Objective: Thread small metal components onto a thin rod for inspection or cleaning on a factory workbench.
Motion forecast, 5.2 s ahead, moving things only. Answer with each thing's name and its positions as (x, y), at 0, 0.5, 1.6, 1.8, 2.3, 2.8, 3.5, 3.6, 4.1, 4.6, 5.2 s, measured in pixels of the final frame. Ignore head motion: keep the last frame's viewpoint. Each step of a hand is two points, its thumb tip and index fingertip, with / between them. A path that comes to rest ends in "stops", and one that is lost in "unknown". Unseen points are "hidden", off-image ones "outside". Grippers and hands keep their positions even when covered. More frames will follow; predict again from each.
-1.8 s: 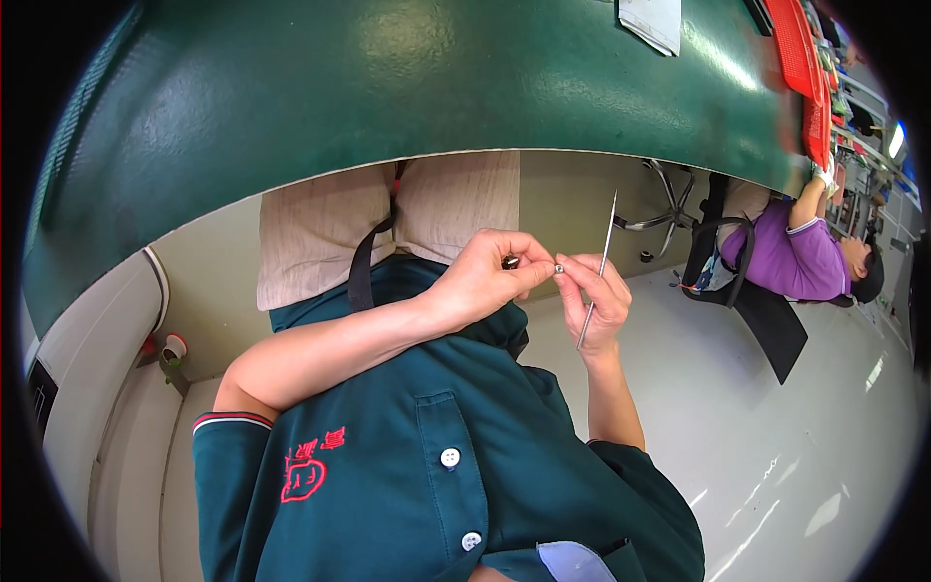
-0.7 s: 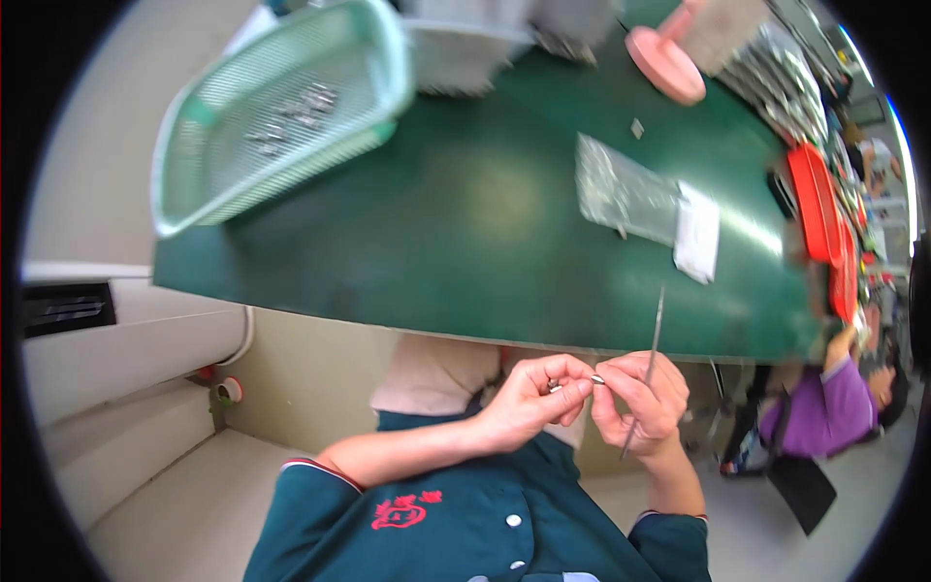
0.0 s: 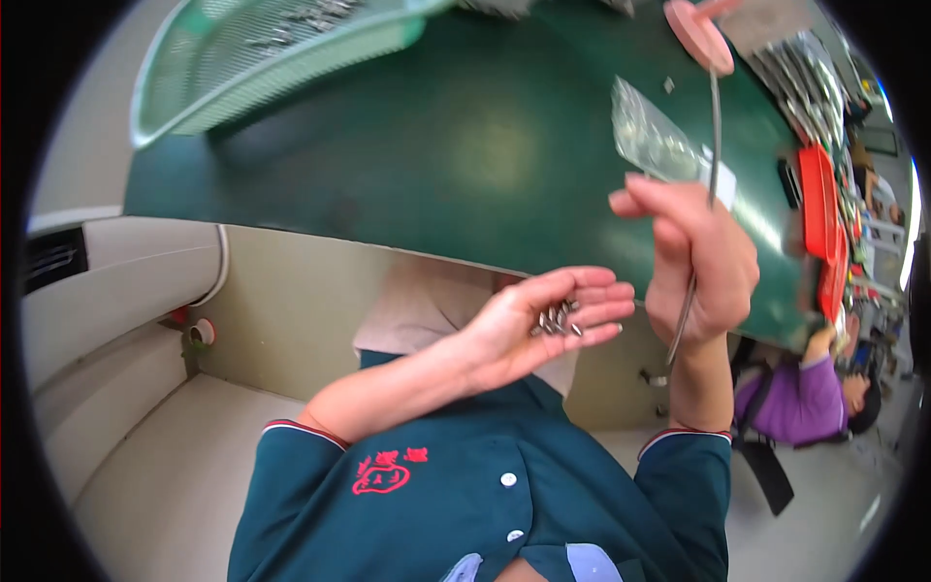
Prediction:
thin pointed metal rod: (710, 211) (638, 374) (640, 390) (640, 390) (640, 390) (638, 389) (654, 377) (673, 355) outside (665, 338) (638, 385)
small silver metal bead: hidden hidden (608, 383) (607, 385) (605, 384) (603, 383) (615, 374) (625, 356) (387, 9) hidden hidden
handful of silver metal beads: (557, 319) (586, 360) (580, 372) (579, 373) (579, 371) (581, 367) (585, 361) hidden hidden hidden hidden
left hand: (565, 274)/(602, 279) (603, 329)/(628, 337) (603, 378)/(603, 389) stops
right hand: (616, 208)/(627, 187) (603, 381)/(605, 367) (604, 385)/(613, 378) (603, 386)/(612, 378) (602, 386)/(612, 379) (600, 385)/(611, 379) (610, 373)/(622, 369) (618, 351)/(627, 344) (401, 27)/(419, 8) (603, 343)/(622, 329) (606, 384)/(614, 379)

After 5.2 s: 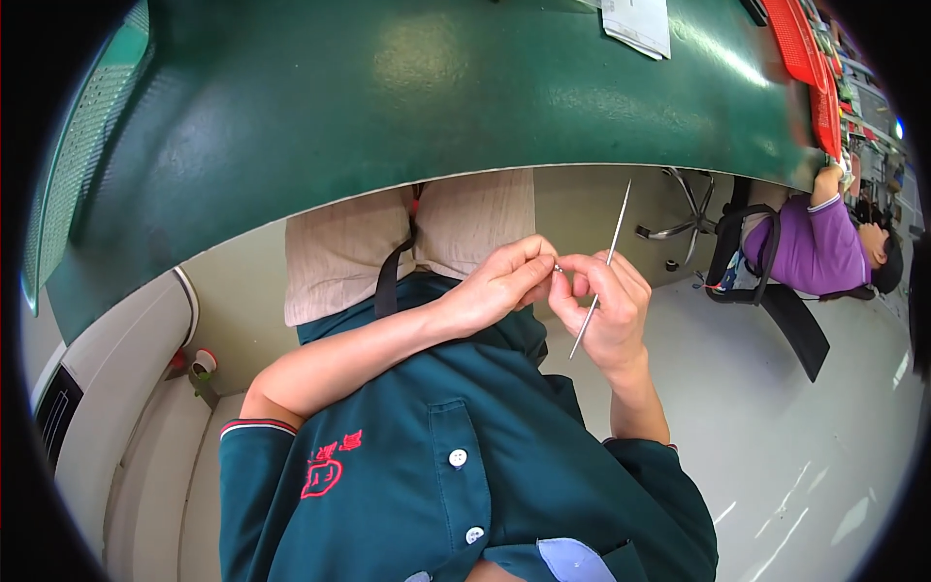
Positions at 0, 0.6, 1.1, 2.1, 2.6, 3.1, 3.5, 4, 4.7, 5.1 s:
thin pointed metal rod: (605, 269) (609, 279) (609, 280) (610, 269) (663, 231) (639, 216) (622, 254) (631, 219) (650, 220) (611, 146)
small silver metal bead: (557, 266) (564, 280) (565, 280) (560, 264) (429, 107) (438, 119) (438, 126) (409, 110) (390, 92) (334, 75)
handful of silver metal beads: hidden hidden (527, 276) (509, 258) (360, 137) (368, 143) (364, 147) hidden hidden hidden
left hand: (546, 256)/(545, 283) (559, 273)/(559, 292) (560, 278)/(557, 293) (546, 257)/(553, 267) (401, 110)/(434, 113) (418, 121)/(444, 129) (419, 123)/(436, 140) (366, 100)/(396, 122) (341, 81)/(382, 107) (303, 83)/(330, 88)
right hand: (561, 276)/(566, 270) (566, 288)/(571, 281) (567, 288)/(571, 280) (569, 277)/(569, 247) (604, 205)/(596, 177) (581, 193)/(573, 174) (543, 235)/(558, 192) (544, 214)/(547, 169) (546, 183)/(543, 145) (513, 104)/(501, 96)

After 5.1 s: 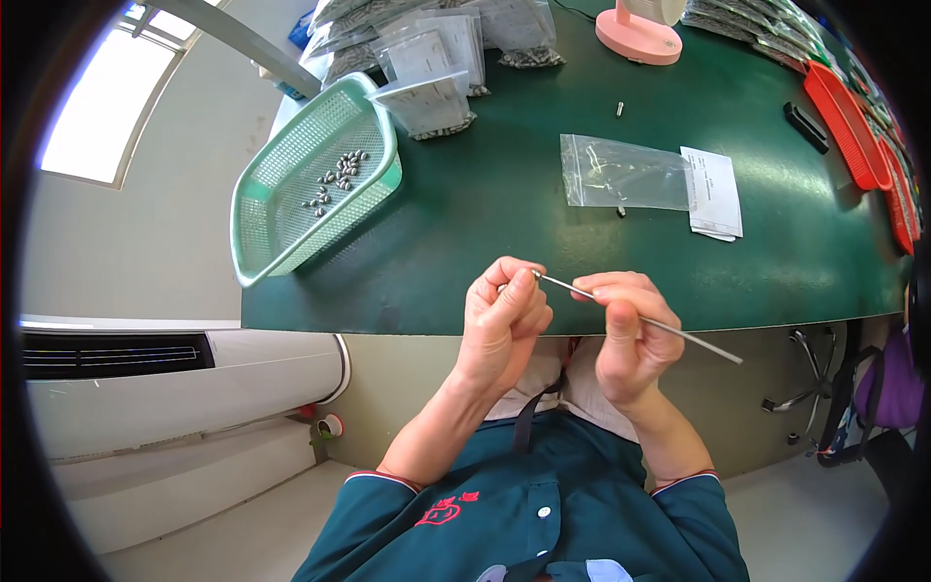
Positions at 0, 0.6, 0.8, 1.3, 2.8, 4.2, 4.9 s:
thin pointed metal rod: (640, 316) (635, 280) (643, 287) (682, 301) (548, 251) (568, 287) (555, 320)
small silver metal bead: (534, 272) (536, 214) hidden hidden hidden (480, 262) (462, 265)
left hand: (520, 272)/(531, 278) (523, 218)/(519, 218) (510, 219)/(506, 219) (495, 214)/(488, 215) (446, 237)/(440, 237) (465, 256)/(480, 264) (442, 256)/(456, 267)
right hand: (600, 301)/(597, 296) (607, 262)/(598, 258) (618, 269)/(611, 264) (643, 260)/(632, 256) (548, 261)/(546, 251) (522, 287)/(522, 276) (499, 309)/(508, 295)

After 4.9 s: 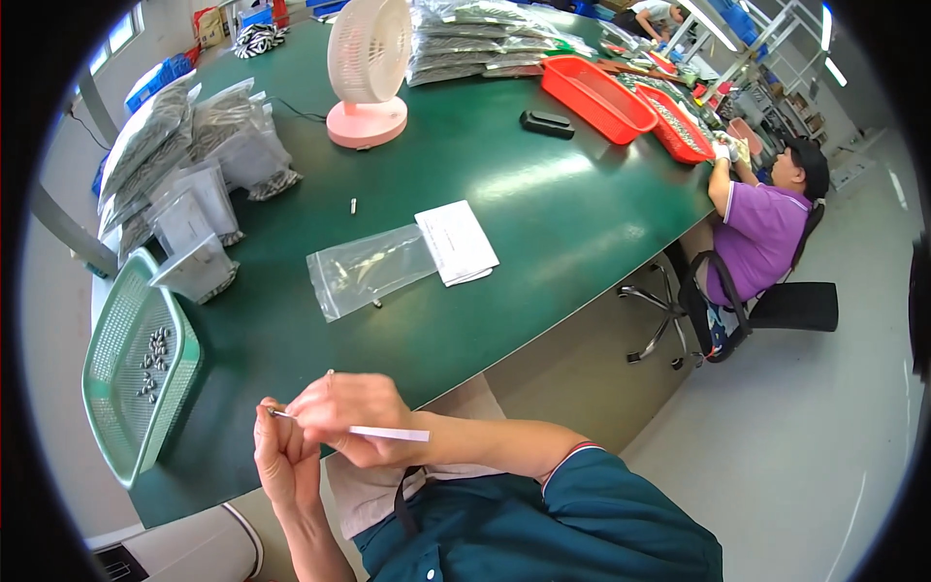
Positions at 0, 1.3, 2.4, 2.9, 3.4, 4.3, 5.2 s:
thin pointed metal rod: (349, 428) (380, 358) (466, 360) (537, 447) (533, 450) (533, 449) (186, 360)
small silver metal bead: (271, 410) (268, 383) (388, 465) (499, 446) (513, 452) (515, 451) hidden
left hand: (253, 410)/(267, 414) (259, 390)/(266, 390) (369, 460)/(371, 460) (490, 443)/(501, 453) (505, 448)/(514, 456) (503, 445)/(514, 456) (457, 431)/(467, 431)
right hand: (304, 440)/(304, 427) (361, 357)/(348, 363) (463, 356)/(448, 354) (513, 461)/(514, 448) (513, 459)/(512, 448) (513, 455)/(511, 447) (169, 359)/(148, 350)

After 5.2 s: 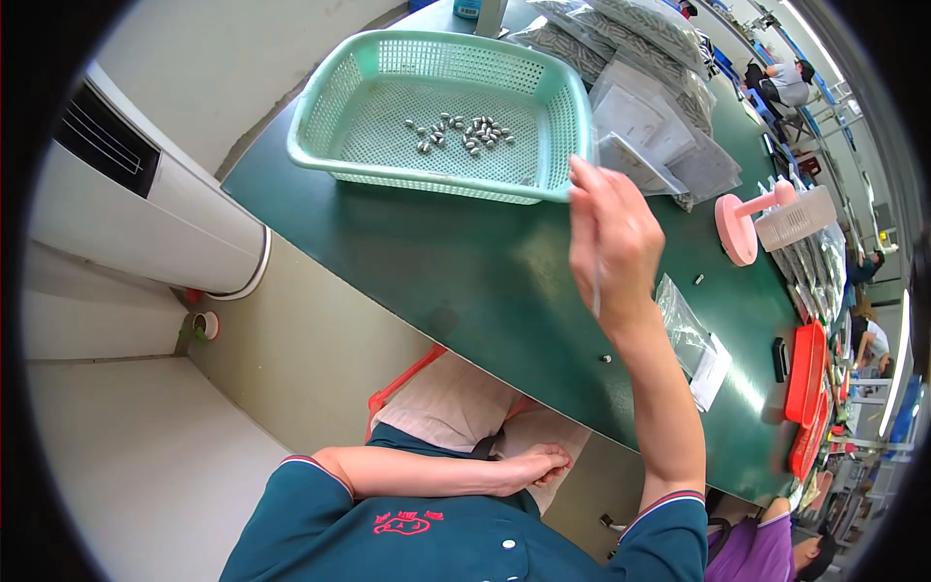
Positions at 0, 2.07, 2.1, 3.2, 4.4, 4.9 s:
thin pointed metal rod: (598, 233) (595, 537) (596, 536) (675, 386) (606, 508) (603, 511)
small silver metal bead: (605, 358) (593, 503) (594, 502) hidden hidden hidden
left hand: (563, 462)/(565, 468) (582, 510)/(581, 508) (584, 509)/(583, 507) (579, 444)/(581, 481) (575, 486)/(570, 497) (572, 492)/(568, 498)
right hand: (573, 199)/(579, 170) (585, 516)/(578, 512) (587, 515)/(579, 512) (626, 371)/(627, 361) (576, 499)/(586, 492) (572, 501)/(582, 495)

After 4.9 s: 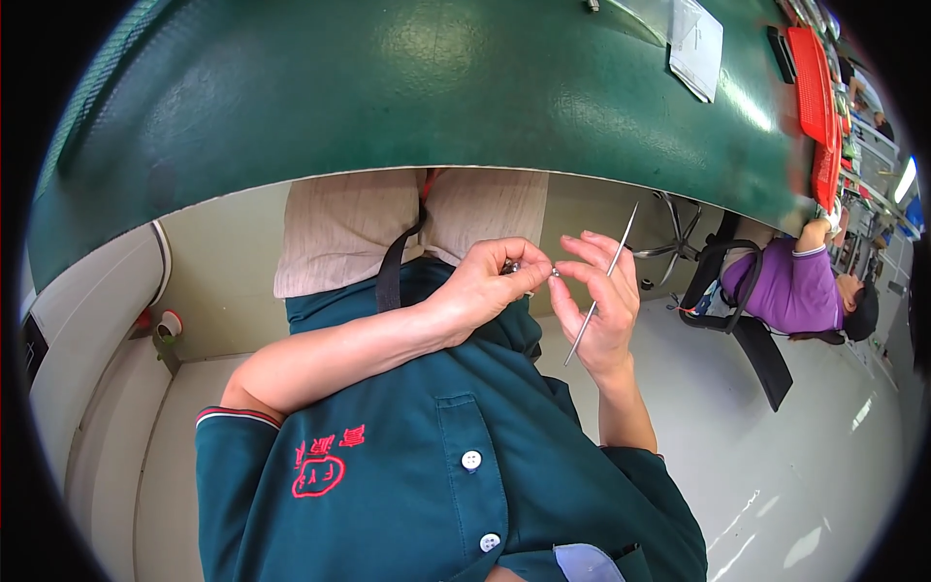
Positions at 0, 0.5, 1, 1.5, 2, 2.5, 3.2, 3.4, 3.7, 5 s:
thin pointed metal rod: (605, 284) (603, 283) (633, 282) (727, 185) (682, 197) (633, 221) (641, 233) (661, 234) (660, 214) (644, 128)
small silver metal bead: (554, 271) (554, 270) (568, 259) (493, 44) (480, 56) (468, 68) (444, 53) (451, 57) (440, 39) hidden
handful of silver metal beads: (511, 266) (509, 265) (513, 244) (484, 202) (441, 143) (381, 69) (352, 59) hidden hidden hidden
left hand: (546, 267)/(545, 277) (547, 265)/(547, 276) (556, 248)/(563, 265) (462, 24)/(480, 52) unknown
right hand: (555, 279)/(563, 268) (556, 279)/(566, 269) (563, 259)/(578, 252) (700, 181)/(686, 96) (631, 165)/(589, 114) (549, 166)/(562, 115) (576, 177)/(562, 123) (565, 159)/(574, 120) (562, 132)/(565, 99) (611, 81)/(579, 70)

